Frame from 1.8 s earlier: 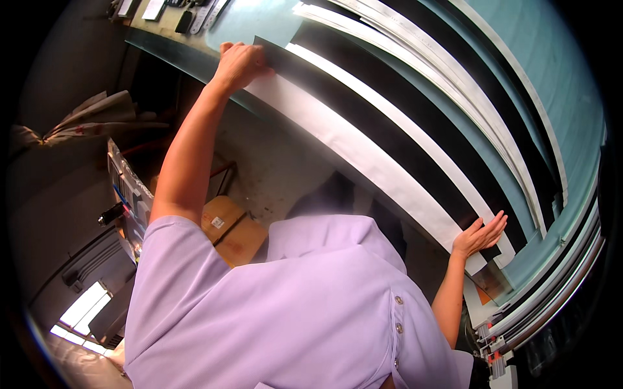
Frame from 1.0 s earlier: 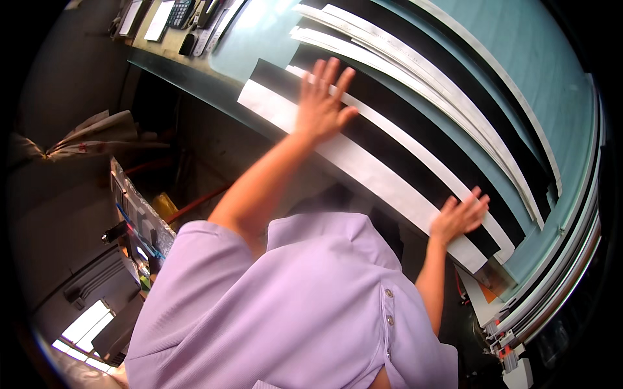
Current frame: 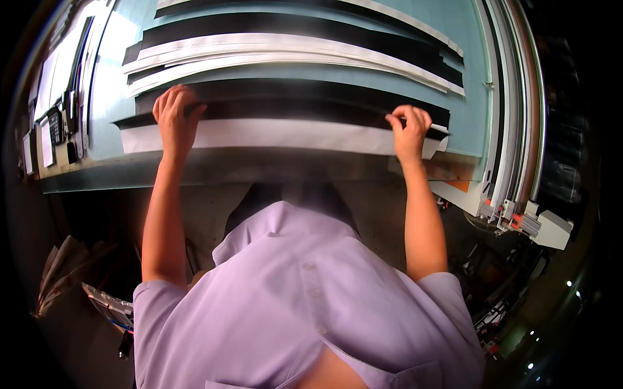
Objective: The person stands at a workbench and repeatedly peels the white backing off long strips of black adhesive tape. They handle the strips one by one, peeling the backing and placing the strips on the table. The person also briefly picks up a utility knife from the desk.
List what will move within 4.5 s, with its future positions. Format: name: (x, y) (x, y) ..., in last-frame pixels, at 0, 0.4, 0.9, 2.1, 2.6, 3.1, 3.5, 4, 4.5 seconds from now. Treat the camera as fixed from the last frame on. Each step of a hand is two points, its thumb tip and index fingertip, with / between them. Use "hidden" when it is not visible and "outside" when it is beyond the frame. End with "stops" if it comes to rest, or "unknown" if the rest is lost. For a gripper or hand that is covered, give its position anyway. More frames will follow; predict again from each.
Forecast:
black and white strip stack: (290, 119) (301, 116) (295, 158) (261, 116) (270, 123) (277, 117) (304, 122) (301, 117) (286, 118)
left hand: (203, 107)/(197, 95) (234, 114)/(229, 87) (242, 165)/(234, 133) (157, 140)/(152, 126) (164, 137)/(161, 127) (171, 129)/(171, 124) (151, 145)/(150, 140) (137, 149)/(133, 137) (138, 149)/(132, 140)
right hand: (386, 117)/(394, 113) (369, 137)/(375, 97) (354, 183)/(348, 130) (389, 127)/(387, 115) (398, 127)/(392, 121) (397, 126)/(391, 121) (426, 127)/(433, 115) (436, 132)/(436, 132) (405, 112)/(414, 92)

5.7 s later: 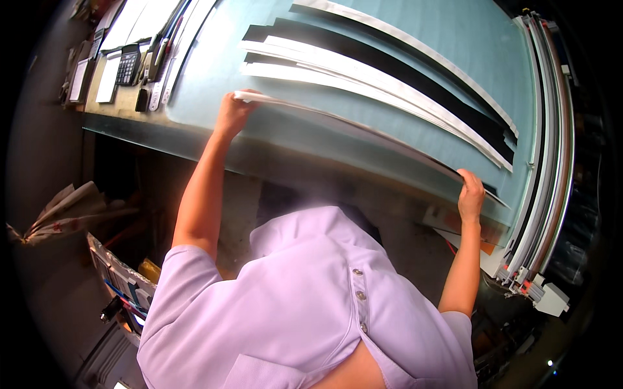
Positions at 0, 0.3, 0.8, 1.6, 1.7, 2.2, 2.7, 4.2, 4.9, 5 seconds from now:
black and white strip stack: (375, 134) (375, 135) (365, 160) (361, 152) stops
left hand: (257, 102)/(259, 97) (260, 103)/(267, 97) (277, 119)/(279, 110) (271, 136)/(275, 133) (271, 135)/(274, 129) (270, 134)/(274, 129) (270, 134)/(273, 134) (272, 133)/(277, 133) (263, 125)/(274, 102) (275, 128)/(283, 114)
right hand: (469, 180)/(463, 170) (469, 181)/(463, 170) (412, 181)/(416, 167) (311, 126)/(306, 114) (310, 129)/(304, 114) (312, 134)/(305, 116) (311, 130)/(305, 119) (287, 123)/(300, 96) (347, 158)/(341, 145) (352, 161)/(344, 146)

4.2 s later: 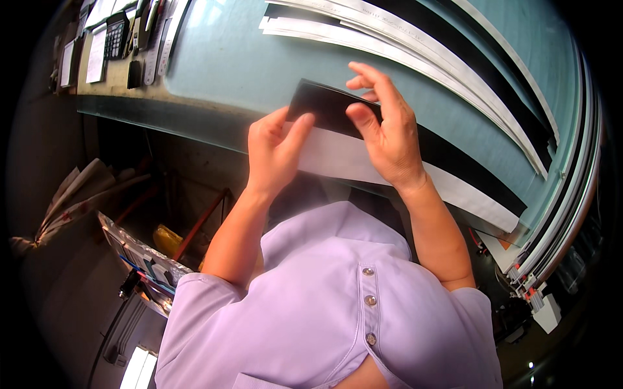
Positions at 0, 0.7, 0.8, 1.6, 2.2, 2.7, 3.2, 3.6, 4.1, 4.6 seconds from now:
black and white strip stack: (426, 163) (420, 147) (415, 146) (435, 148) (452, 155) (462, 159) (456, 157) (446, 150) (443, 143) (430, 147)
left hand: (309, 118)/(314, 116) (293, 100)/(308, 71) (309, 104)/(320, 87) (304, 99)/(303, 95) (376, 132)/(373, 133) (369, 127)/(368, 126) (362, 125)/(366, 123) (350, 110)/(348, 108) (302, 70)/(307, 76) (301, 102)/(308, 92)
right hand: (334, 115)/(352, 73) (398, 151)/(393, 135) (403, 156)/(397, 137) (396, 175)/(411, 154) (437, 174)/(438, 178) (489, 201)/(491, 202) (491, 202)/(493, 203) (474, 200)/(482, 189) (472, 200)/(476, 197) (484, 173)/(488, 165)

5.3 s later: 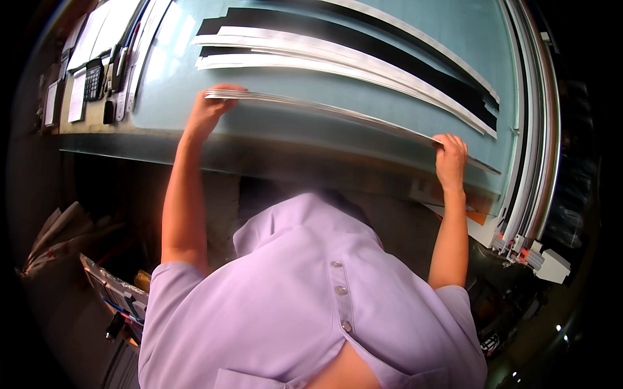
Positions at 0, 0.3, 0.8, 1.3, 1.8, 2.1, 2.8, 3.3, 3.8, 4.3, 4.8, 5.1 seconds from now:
black and white strip stack: (355, 117) (355, 115) (360, 119) (363, 114) (363, 122) (337, 135) (326, 126) (317, 119) (320, 118) (321, 115) (322, 115) (290, 121)
left hand: (238, 99)/(241, 91) (241, 95)/(241, 87) (253, 99)/(255, 91) (251, 99)/(256, 94) (259, 97)/(263, 90) (254, 105)/(261, 101) (234, 118)/(236, 118) (227, 117)/(229, 110) stops
right hand: (439, 143)/(437, 139) (436, 144)/(437, 139) (441, 146)/(438, 142) (443, 142)/(439, 139) (453, 164)/(449, 149) (370, 130)/(378, 113) (272, 101)/(272, 97) (267, 108)/(259, 91) (270, 104)/(262, 87) (269, 102)/(256, 85) (265, 101)/(255, 89) (271, 92)/(267, 99)

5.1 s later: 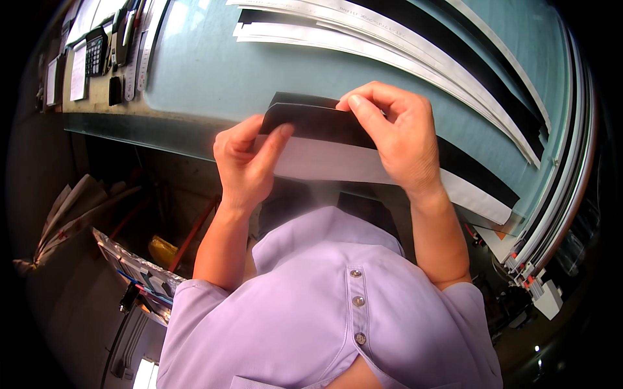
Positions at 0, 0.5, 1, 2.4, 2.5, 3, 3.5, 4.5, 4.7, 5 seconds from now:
black and white strip stack: (375, 150) (370, 149) (425, 167) (429, 177) (430, 177) (368, 165) (339, 136) (392, 135) (407, 143) (424, 153)
black and silver stapler: (120, 47) (120, 47) (120, 47) (120, 47) (120, 47) (120, 47) (120, 47) (200, 117) (259, 150) (255, 129)
left hand: (287, 127)/(288, 119) (283, 123)/(284, 116) (287, 124)/(288, 118) (296, 144)/(301, 129) (295, 146)/(302, 133) (294, 140)/(301, 130) (287, 115)/(284, 118) (193, 130)/(185, 123) (246, 166)/(244, 153) (259, 142)/(247, 131)
right hand: (355, 104)/(346, 110) (340, 102)/(340, 103) (340, 99)/(334, 91) (343, 121)/(344, 109) (342, 115)/(347, 106) (341, 110)/(334, 99) (324, 89)/(327, 86) (311, 85)/(316, 82) (305, 81)/(308, 67) (308, 80)/(302, 73)

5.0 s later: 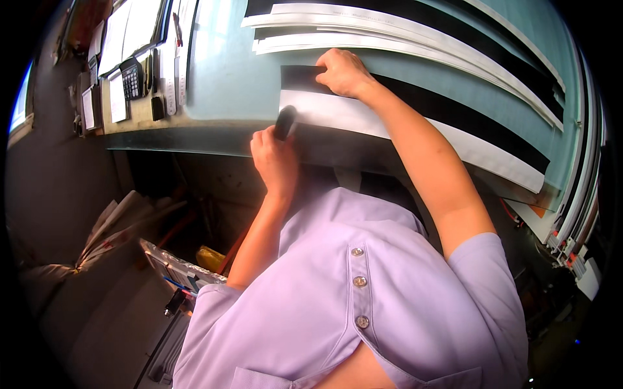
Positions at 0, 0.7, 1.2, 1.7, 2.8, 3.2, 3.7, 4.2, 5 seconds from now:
black and white strip stack: (428, 119) (424, 114) (421, 116) (411, 113) (417, 118) stops
black and silver stapler: (284, 124) (281, 109) (249, 103) (206, 78) (202, 95) stops
small strip of staples: hidden hidden hidden hidden hidden hidden hidden (72, 104) (232, 213)
left hand: (290, 136)/(278, 128) (285, 88)/(261, 66) (252, 115)/(239, 97) (217, 80)/(191, 66) (78, 104)/(78, 102) (87, 96)/(90, 92) (88, 99)/(90, 92) (84, 101)/(80, 94) (210, 160)/(195, 120)
right hand: (323, 78)/(318, 73) (318, 76)/(319, 75) (323, 72)/(322, 70) (334, 78)/(323, 55) (152, 134)/(150, 142) (133, 135)/(128, 147) (137, 135)/(132, 149) (123, 136)/(124, 145) (231, 217)/(234, 210)

